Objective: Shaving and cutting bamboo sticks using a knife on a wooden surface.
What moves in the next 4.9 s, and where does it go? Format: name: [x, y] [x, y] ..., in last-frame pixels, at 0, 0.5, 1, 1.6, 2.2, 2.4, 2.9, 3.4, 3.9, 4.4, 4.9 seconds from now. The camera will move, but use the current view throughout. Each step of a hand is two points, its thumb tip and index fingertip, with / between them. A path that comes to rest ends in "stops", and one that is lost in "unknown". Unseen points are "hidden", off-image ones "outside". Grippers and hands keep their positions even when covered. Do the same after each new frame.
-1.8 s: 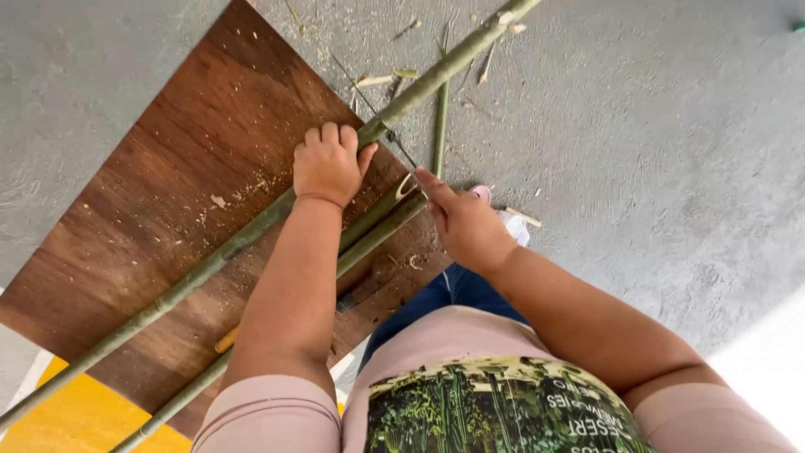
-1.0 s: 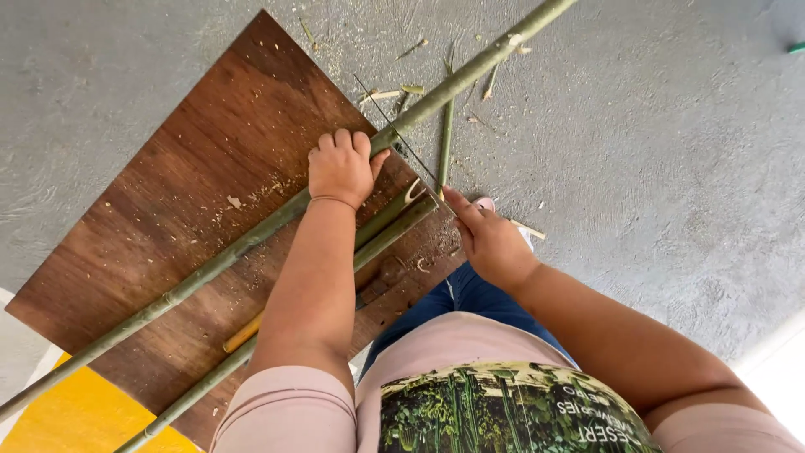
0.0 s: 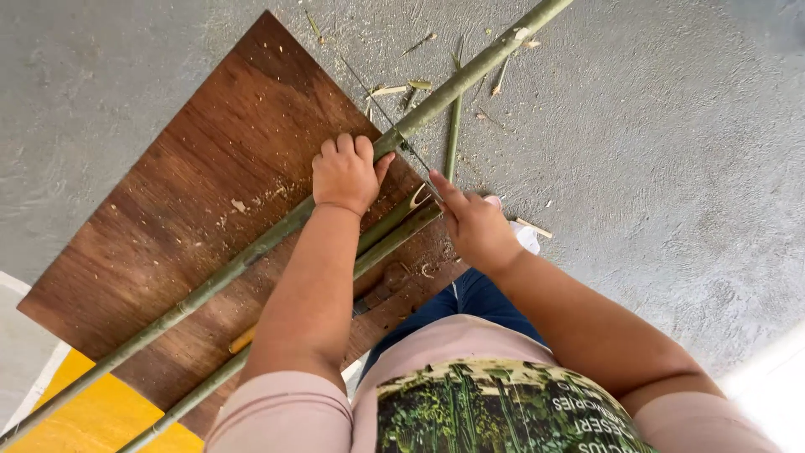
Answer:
thin hand saw: [400, 136] [403, 146] [413, 161] [407, 152] [400, 135] [427, 170] [414, 153] [423, 165] [424, 167] [433, 169] [428, 165]
long green bamboo pole: [385, 143] [381, 146] [380, 144] [379, 144] [377, 136] [383, 144] [383, 144] [384, 150] [398, 155] [396, 151] [409, 159]
left hand: [391, 157]/[360, 154] [387, 157]/[358, 153] [384, 154]/[354, 154] [385, 157]/[356, 155] [385, 151]/[355, 151] [389, 156]/[357, 154] [389, 156]/[358, 156] [391, 158]/[361, 151] [401, 166]/[379, 168] [397, 163]/[377, 159] [409, 172]/[388, 166]
right hand: [443, 209]/[433, 173] [455, 221]/[445, 185] [462, 228]/[451, 191] [461, 226]/[447, 188] [455, 216]/[442, 178] [475, 246]/[464, 210] [464, 228]/[452, 191] [469, 226]/[461, 189] [468, 222]/[457, 190] [480, 226]/[468, 193] [474, 221]/[460, 186]

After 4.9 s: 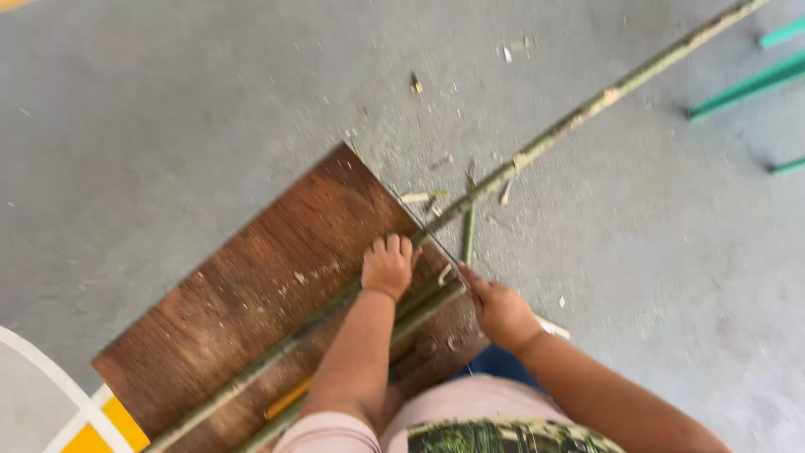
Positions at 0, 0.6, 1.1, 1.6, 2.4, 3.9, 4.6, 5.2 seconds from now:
thin hand saw: [435, 242] [432, 235] [435, 235] [430, 230] [427, 227] [442, 245] [431, 232] [436, 234]
long green bamboo pole: [419, 237] [418, 233] [414, 230] [416, 230] [415, 228] [419, 228] [417, 227] [413, 219]
left hand: [419, 247]/[401, 242] [417, 244]/[398, 245] [417, 242]/[397, 241] [417, 241]/[396, 239] [416, 240]/[394, 236] [420, 238]/[399, 231] stops
right hand: [475, 291]/[463, 261] [476, 296]/[463, 266] [480, 294]/[465, 263] [470, 289]/[458, 258] [470, 293]/[458, 261] [486, 306]/[473, 272] [471, 294]/[463, 263] [481, 299]/[469, 269]

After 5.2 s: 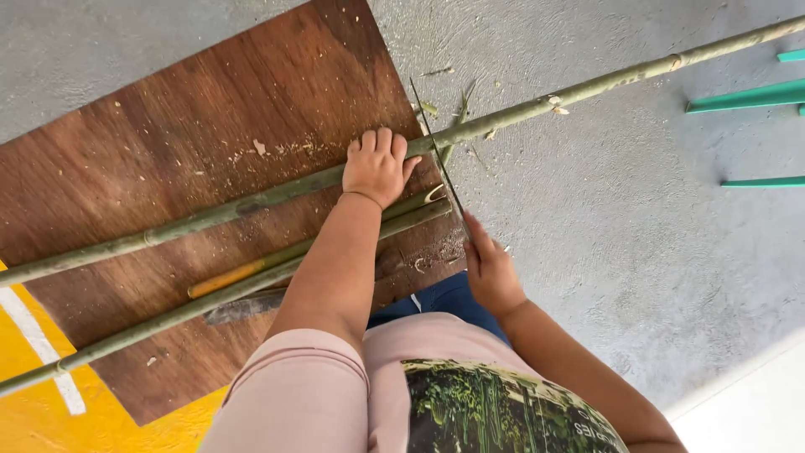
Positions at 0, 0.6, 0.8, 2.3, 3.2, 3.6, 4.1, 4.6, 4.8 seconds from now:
thin hand saw: [444, 169] [440, 161] [442, 169] [454, 195] [440, 147] [446, 167] [449, 172] [453, 177] [436, 135]
long green bamboo pole: [419, 146] [416, 149] [416, 145] [413, 141] [415, 134] [415, 140] [413, 135] stops
left hand: [416, 162]/[395, 147] [416, 159]/[393, 146] [416, 155]/[392, 143] [413, 146]/[389, 137] stops
right hand: [468, 249]/[468, 216] [469, 243]/[468, 209] [464, 257]/[465, 222] [482, 275]/[481, 240] [467, 236]/[467, 199] [475, 243]/[475, 209] [477, 254]/[477, 218] [480, 265]/[481, 230] [460, 219]/[460, 184]

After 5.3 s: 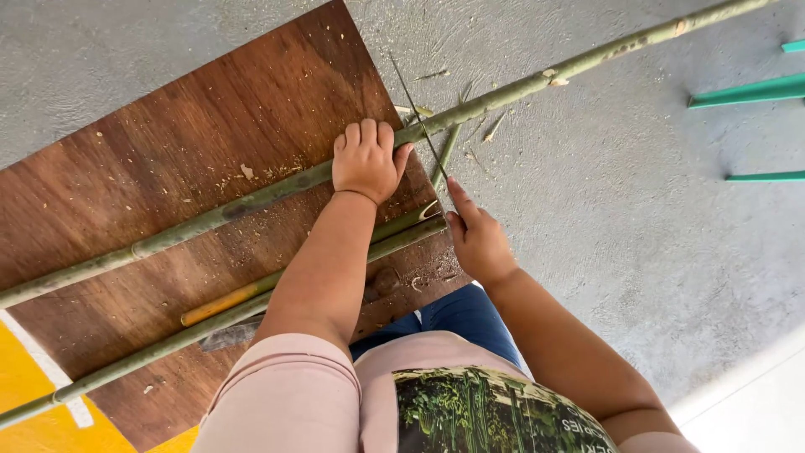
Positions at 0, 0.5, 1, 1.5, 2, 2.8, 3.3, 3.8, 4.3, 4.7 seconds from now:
thin hand saw: [428, 137] [427, 147] [425, 145] [450, 188] [448, 181] [426, 148] [424, 138] [431, 151] [447, 178] [444, 179]
right hand: [452, 219]/[453, 182] [446, 225]/[454, 187] [446, 221]/[453, 183] [479, 269]/[481, 232] [487, 264]/[482, 225] [457, 234]/[456, 196] [456, 224]/[454, 186] [462, 236]/[461, 199] [468, 255]/[473, 217] [461, 267]/[474, 223]

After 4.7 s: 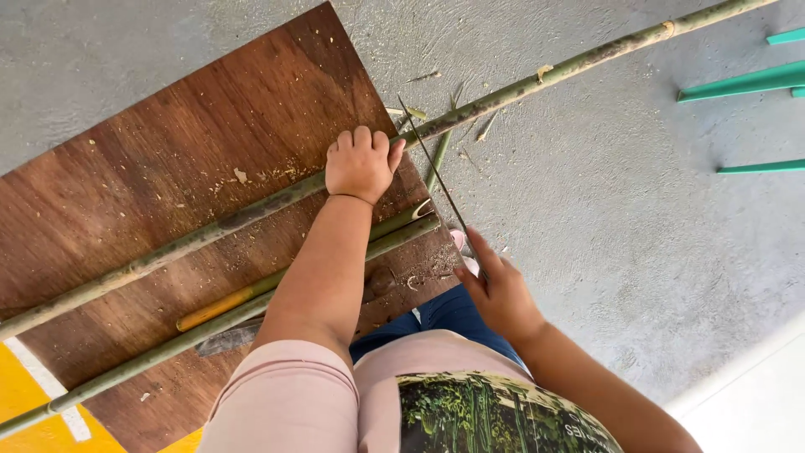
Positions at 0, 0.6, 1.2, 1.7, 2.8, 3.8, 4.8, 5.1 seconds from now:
thin hand saw: [441, 182] [450, 205] [456, 212] [455, 204] [448, 195] [422, 159] [420, 151] [450, 206]
right hand: [460, 269]/[472, 226] [465, 285]/[477, 239] [477, 298]/[488, 252] [476, 291]/[486, 244] [467, 278]/[478, 234] [447, 253]/[456, 211] [444, 231]/[453, 193] [472, 286]/[479, 244]

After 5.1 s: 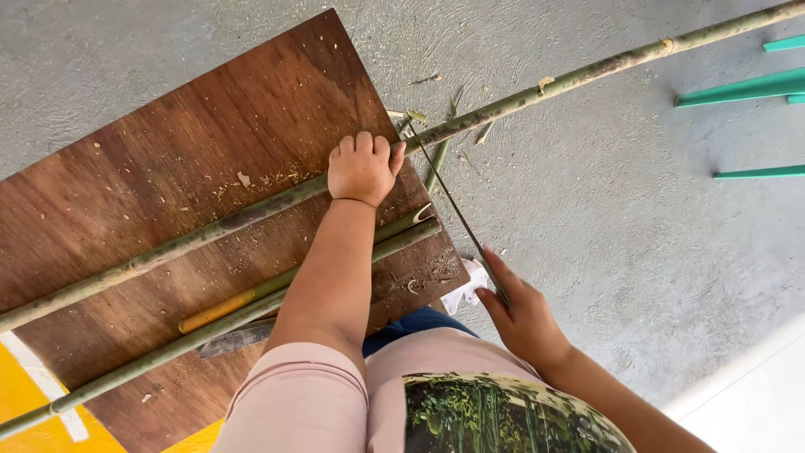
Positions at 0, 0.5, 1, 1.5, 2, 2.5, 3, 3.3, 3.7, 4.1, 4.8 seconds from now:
thin hand saw: [455, 208] [441, 188] [424, 160] [420, 153] [431, 169] [454, 200] [464, 227] [419, 150] [467, 219] [462, 222] [446, 202]
right hand: [478, 287]/[484, 246] [467, 267]/[473, 228] [445, 245]/[455, 206] [440, 236]/[450, 197] [454, 244]/[462, 207] [482, 288]/[487, 249] [489, 303]/[495, 264] [440, 230]/[448, 195] [495, 307]/[500, 266] [489, 310]/[497, 267] [466, 279]/[474, 240]

